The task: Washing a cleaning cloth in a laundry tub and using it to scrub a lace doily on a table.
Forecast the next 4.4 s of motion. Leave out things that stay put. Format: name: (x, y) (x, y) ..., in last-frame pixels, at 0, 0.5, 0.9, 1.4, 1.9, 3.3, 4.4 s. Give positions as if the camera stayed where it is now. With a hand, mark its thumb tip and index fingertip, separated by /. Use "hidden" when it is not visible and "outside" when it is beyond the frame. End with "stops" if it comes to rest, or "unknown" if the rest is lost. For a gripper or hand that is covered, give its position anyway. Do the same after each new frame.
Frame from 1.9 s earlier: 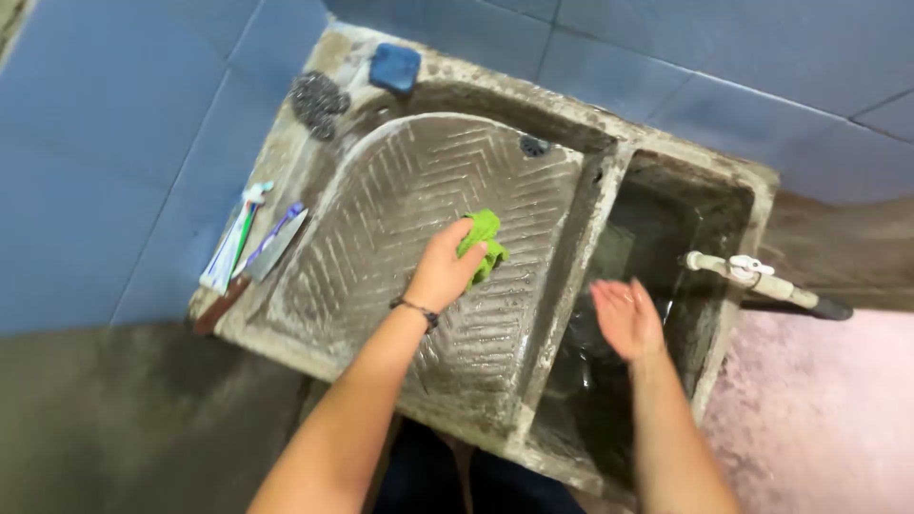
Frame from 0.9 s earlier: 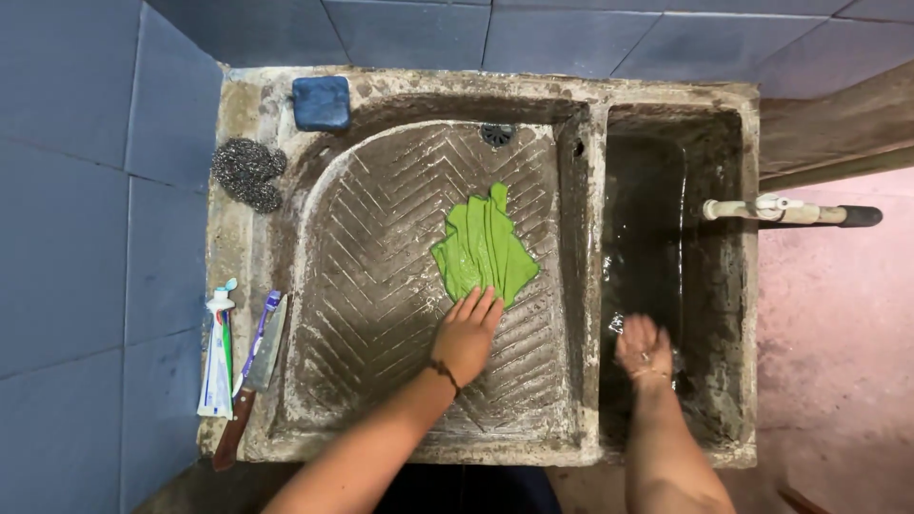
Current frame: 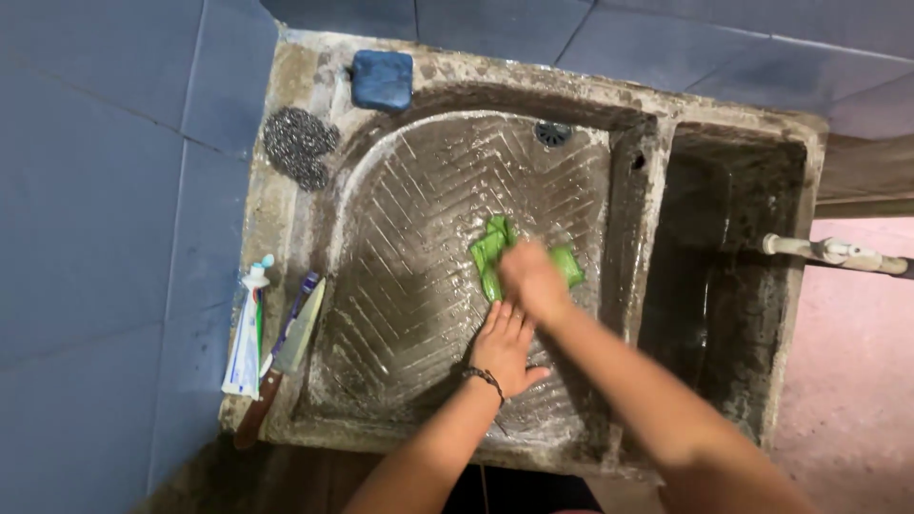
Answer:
green cleaning cloth: (520, 263) (529, 263) (533, 265) (539, 258) (529, 248) (554, 317) (594, 310)
left hand: (546, 373)/(527, 308) (557, 379)/(535, 313) (559, 376)/(541, 311) (558, 368)/(546, 307) (559, 368)/(560, 296) (575, 347)/(594, 317) (583, 291)/(603, 269)
right hand: (507, 279)/(506, 269) (500, 278)/(506, 279) (494, 279)/(501, 282) (514, 246)/(518, 238) (512, 212)/(529, 221) (610, 299)/(566, 302) (591, 331)/(557, 293)

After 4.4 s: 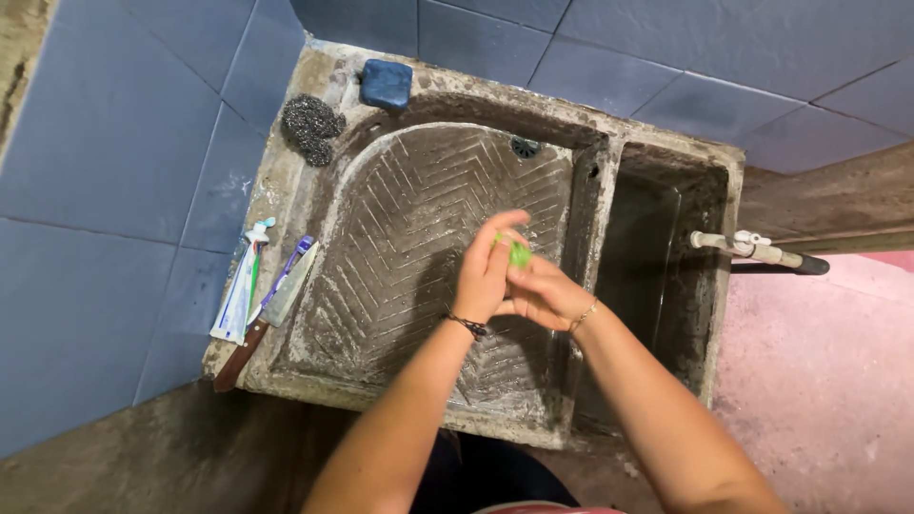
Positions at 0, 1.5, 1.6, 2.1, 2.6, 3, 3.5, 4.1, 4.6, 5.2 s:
green cleaning cloth: (517, 256) (497, 298) (480, 293) (509, 308) (515, 331) (483, 331) (537, 351) (511, 309) (495, 271) (499, 277)
left hand: (507, 239)/(522, 218) (522, 310)/(493, 295) (497, 291)/(491, 293) (503, 290)/(518, 288) (508, 309)/(518, 314) (447, 307)/(462, 308) (479, 336)/(496, 325) (493, 291)/(491, 276) (493, 275)/(488, 255) (485, 289)/(490, 257)
right hand: (512, 269)/(486, 247) (564, 299)/(567, 266) (605, 298)/(610, 289) (633, 344)/(623, 349) (535, 342)/(532, 327) (530, 324)/(532, 325) (629, 345)/(623, 343) (614, 310)/(601, 317) (508, 311)/(511, 271) (510, 303)/(505, 252)

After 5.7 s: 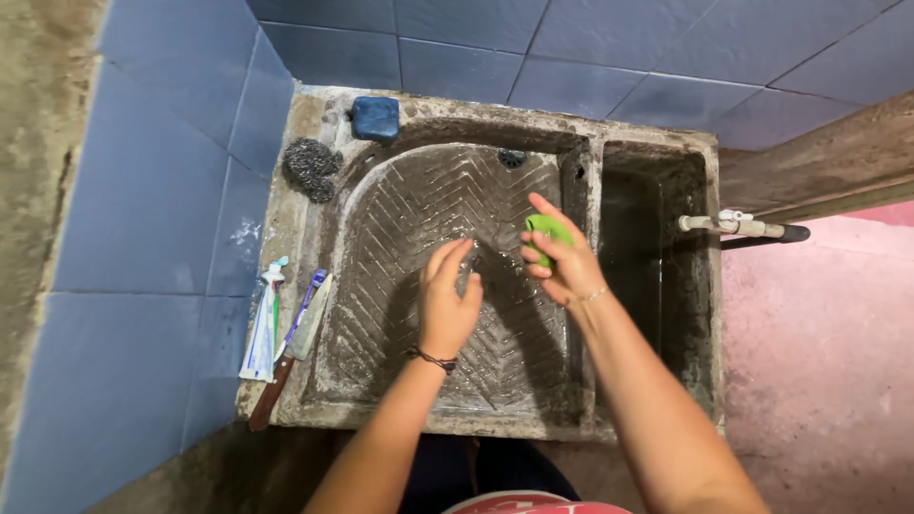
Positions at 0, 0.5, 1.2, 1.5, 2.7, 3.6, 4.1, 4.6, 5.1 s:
green cleaning cloth: (546, 236) (556, 202) (563, 218) (552, 219) (506, 224) (708, 362) outside outside hidden
left hand: (473, 276)/(467, 242) (468, 278)/(475, 264) (554, 232)/(570, 129) (559, 224)/(584, 134) (496, 236)/(478, 189) (699, 374)/(722, 322) (899, 473)/(901, 455) unknown
right hand: (536, 236)/(537, 196) (542, 183)/(549, 210) (542, 211)/(537, 223) (540, 196)/(533, 216) (514, 241)/(521, 202) (739, 352)/(753, 350) outside outside unknown

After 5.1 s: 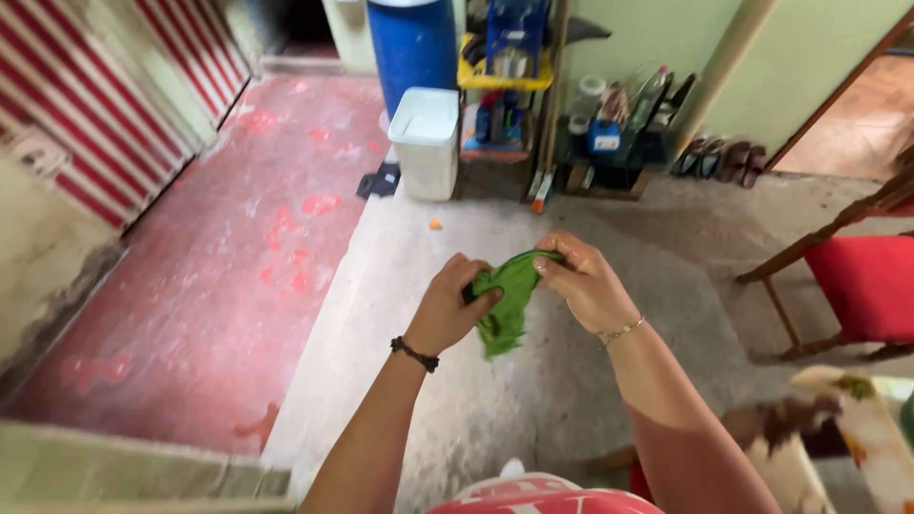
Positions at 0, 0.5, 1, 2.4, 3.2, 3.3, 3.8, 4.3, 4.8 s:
green cleaning cloth: (507, 297) (589, 219) (614, 171) outside outside outside outside outside outside
left hand: (494, 293)/(492, 274) (582, 206)/(561, 204) (624, 142)/(635, 157) outside outside outside outside outside outside
right hand: (536, 261)/(534, 262) (637, 176)/(638, 175) (674, 147)/(653, 154) outside outside outside outside outside outside

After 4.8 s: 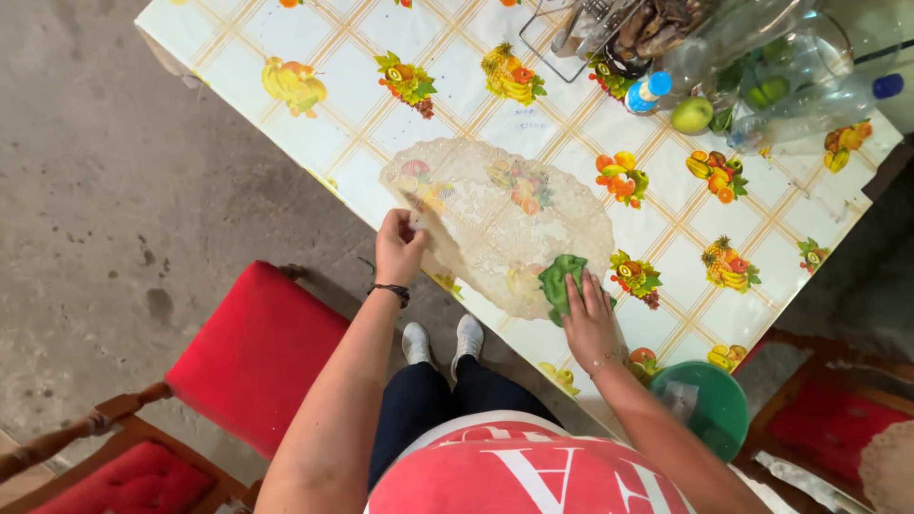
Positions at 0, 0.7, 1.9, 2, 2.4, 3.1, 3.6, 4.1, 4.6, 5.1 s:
green cleaning cloth: (567, 286) (580, 261) (521, 228) (517, 247) (593, 193) (509, 235) (494, 182) (549, 242) (549, 266) (554, 266)
oval cream lace doily: (498, 226) (545, 207) (556, 220) stops
left hand: (421, 232)/(412, 221) (537, 246)/(538, 221) (462, 217)/(466, 181) (461, 212)/(466, 181) (464, 200)/(464, 180) (461, 194)/(462, 174) (462, 197)/(464, 180) stops
right hand: (564, 315)/(570, 276) (595, 282)/(587, 252) (504, 248)/(503, 210) (506, 274)/(499, 237) (567, 212)/(591, 172) (498, 264)/(491, 230) (474, 209)/(477, 165) (521, 262)/(542, 222) (516, 282)/(536, 245) (520, 284)/(539, 245)

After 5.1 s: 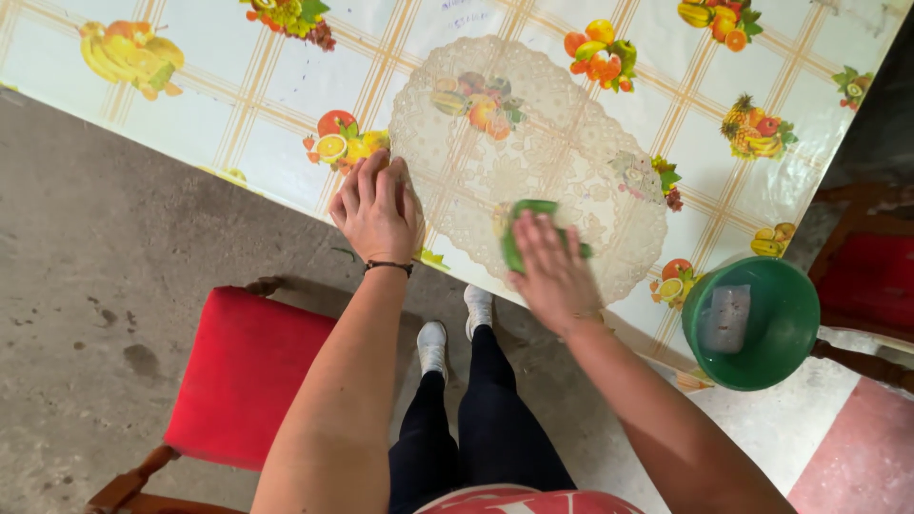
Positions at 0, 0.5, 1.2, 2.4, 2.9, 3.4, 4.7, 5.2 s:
green cleaning cloth: (537, 237) (478, 209) (497, 231) (557, 132) (456, 86) (456, 208) (633, 277) (606, 265)
oval cream lace doily: (526, 173) (526, 173) (526, 173) (526, 173) (526, 173) (526, 173) (531, 186) (131, 297)
left hand: (404, 186)/(400, 165) (403, 184)/(397, 162) (406, 183)/(400, 162) (408, 189)/(402, 165) (407, 184)/(403, 161) (396, 199)/(392, 165) (448, 145)/(437, 158) outside
right hand: (502, 268)/(513, 215) (446, 249)/(454, 191) (461, 269)/(477, 214) (506, 143)/(562, 103) (411, 116)/(442, 55) (442, 253)/(427, 200) (600, 292)/(631, 258) (561, 275)/(599, 236)

